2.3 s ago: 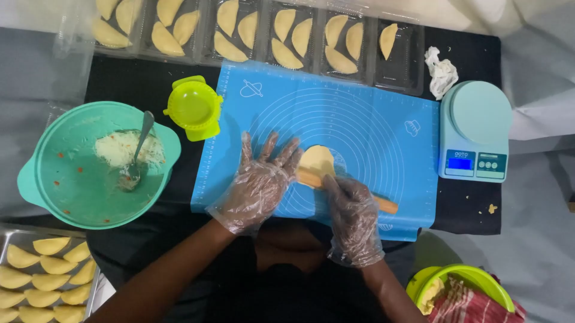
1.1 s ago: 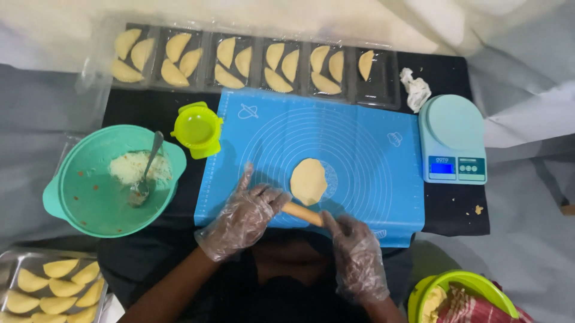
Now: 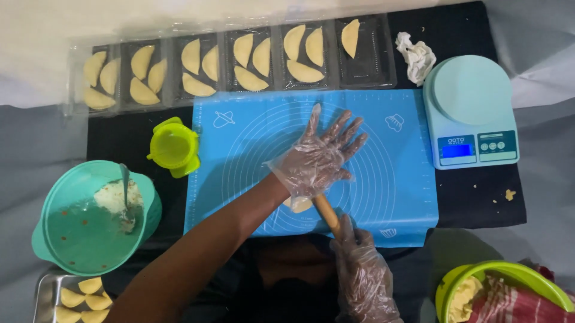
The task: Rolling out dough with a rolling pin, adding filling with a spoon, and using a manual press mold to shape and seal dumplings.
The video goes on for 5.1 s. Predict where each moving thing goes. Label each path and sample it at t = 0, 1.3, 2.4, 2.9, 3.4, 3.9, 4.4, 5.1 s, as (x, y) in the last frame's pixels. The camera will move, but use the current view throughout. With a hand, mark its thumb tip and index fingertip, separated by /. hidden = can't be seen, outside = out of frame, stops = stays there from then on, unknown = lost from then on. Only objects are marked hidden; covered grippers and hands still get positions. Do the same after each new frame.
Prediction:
wooden rolling pin: (325, 211) (331, 207) (327, 223) (341, 236) (317, 222) (348, 228) (312, 224) (337, 229)
left hand: (357, 185)/(368, 135) (373, 179)/(378, 128) (381, 181)/(378, 128) (410, 191)/(411, 127) (361, 182)/(353, 128) (417, 195)/(425, 137) (352, 179)/(344, 128) (410, 201)/(416, 142)
right hand: (344, 251)/(334, 238) (339, 254)/(348, 218) (324, 262)/(344, 226) (336, 270)/(354, 233) (309, 264)/(329, 226) (343, 267)/(361, 230) (309, 267)/(325, 227) (335, 266)/(354, 230)

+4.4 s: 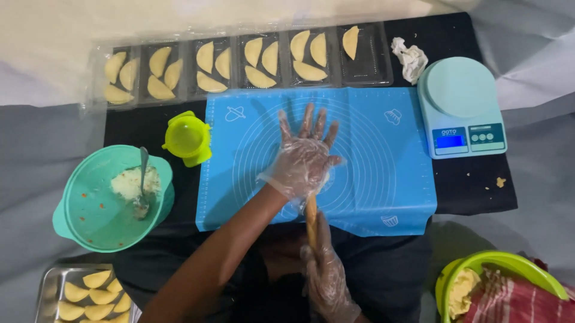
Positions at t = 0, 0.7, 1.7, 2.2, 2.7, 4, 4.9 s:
wooden rolling pin: (311, 208) (334, 214) (314, 219) (325, 218) (326, 221) (312, 204) (320, 203)
flat round piece of dough: (307, 161) (307, 161) (307, 161) (310, 172) hidden (311, 171) (318, 167)
left hand: (347, 165)/(339, 121) (401, 184)/(405, 132) (355, 161)/(375, 129) (392, 194)/(402, 145) (365, 154)/(360, 134) (301, 179)/(294, 159) (277, 152)/(273, 149)
right hand: (308, 248)/(323, 212) (332, 249)/(350, 216) (312, 251)/(328, 218) (328, 250)/(332, 219) (330, 251)/(332, 223) (308, 242)/(316, 232) (328, 237)/(325, 223)

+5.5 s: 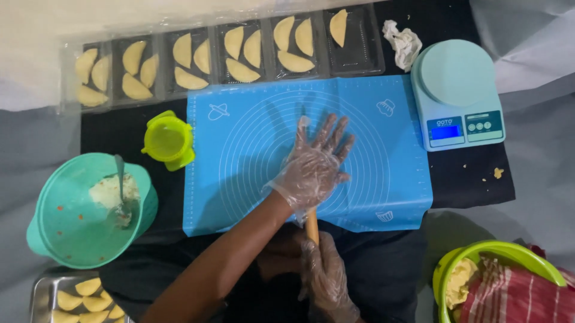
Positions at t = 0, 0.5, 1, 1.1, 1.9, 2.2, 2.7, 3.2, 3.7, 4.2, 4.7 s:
wooden rolling pin: (311, 221) (318, 208) (325, 206) (311, 213) (341, 218) (312, 213) (333, 217) (319, 213) (333, 212) (393, 182) (363, 167)
left hand: (353, 181)/(354, 134) (330, 175)/(322, 121) (311, 144)/(324, 111) (336, 160)/(341, 123) (416, 180)/(427, 137) (330, 149)/(320, 108) (397, 173)/(392, 121) (346, 158)/(336, 112) (385, 168)/(386, 116) (300, 163)/(300, 160) (289, 186)/(281, 177)
right hand: (310, 239)/(304, 245) (316, 243)/(314, 238) (325, 236)/(309, 248) (309, 241)/(299, 246) (335, 244)/(327, 254) (309, 243)/(299, 247) (325, 242)/(319, 245) (319, 244)/(313, 250) (331, 237)/(333, 252) (398, 225)/(392, 228) (363, 221)/(377, 196)

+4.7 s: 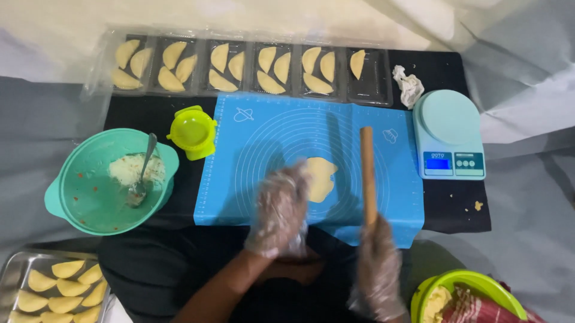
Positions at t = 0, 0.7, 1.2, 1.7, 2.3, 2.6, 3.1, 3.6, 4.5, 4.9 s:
wooden rolling pin: (368, 184) (309, 205) (290, 205) (276, 207) (293, 204) (275, 200) (257, 193) (282, 199) (266, 192) (275, 203)
left hand: (307, 187)/(301, 178) (302, 232)/(314, 229) (294, 245)/(295, 227) (270, 226)/(276, 217) (287, 236)/(296, 242) (272, 234)/(278, 236) (258, 228)/(267, 229) (276, 227)/(284, 237) (257, 237)/(268, 238) (272, 265)/(272, 240)
right hand: (364, 231)/(377, 212) (313, 169)/(316, 148) (260, 165)/(263, 127) (248, 163)/(247, 122) (283, 169)/(283, 134) (248, 166)/(253, 124) (228, 149)/(231, 108) (262, 167)/(266, 127) (249, 154)/(258, 113) (253, 171)/(260, 128)

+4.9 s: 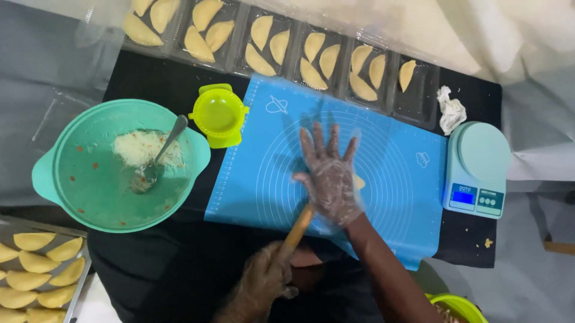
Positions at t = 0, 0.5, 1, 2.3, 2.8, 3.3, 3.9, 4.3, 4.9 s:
wooden rolling pin: (306, 214) (285, 209) (314, 216) (302, 221) (276, 217) (309, 217) (285, 214) (322, 224) (288, 204)
left hand: (291, 278)/(295, 252) (279, 241)/(279, 235) (297, 256)/(301, 263) (279, 249)/(289, 256) (257, 249)/(260, 249) (281, 256)/(288, 265) (266, 244)/(269, 243) (299, 255)/(306, 266) (272, 241)/(264, 234)
right hand: (288, 175)/(303, 128) (245, 157)/(261, 104) (305, 182)/(319, 140) (280, 178)/(298, 131) (238, 164)/(261, 110) (295, 178)/(307, 137) (262, 164)/(272, 110) (315, 187)/(324, 147) (254, 158)/(263, 102)

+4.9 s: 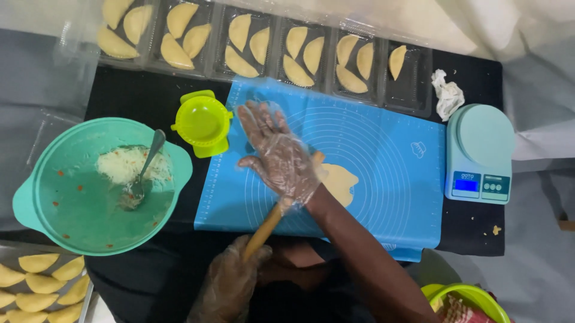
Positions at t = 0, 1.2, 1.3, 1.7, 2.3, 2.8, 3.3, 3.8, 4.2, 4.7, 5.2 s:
wooden rolling pin: (279, 210) (285, 201) (291, 199) (318, 217) (280, 200) (314, 214) (284, 201) (306, 211) (284, 205) (304, 211) (298, 211)
left hand: (266, 249)/(259, 241) (270, 241)/(269, 240) (271, 243)/(274, 247) (287, 252)/(295, 255) (269, 240)/(260, 240) (286, 249)/(297, 257) (265, 238)/(259, 235) (278, 250)/(289, 264) (269, 248)/(263, 238) (271, 256)/(273, 254) (273, 252)/(274, 247)
right hand: (237, 166)/(243, 107) (251, 147)/(256, 97) (270, 144)/(279, 93) (314, 185)/(315, 145) (238, 146)/(250, 90) (311, 178)/(311, 140) (251, 150)/(270, 97) (300, 182)/(300, 147) (261, 169)/(269, 116) (294, 169)/(306, 129) (274, 173)/(283, 126)

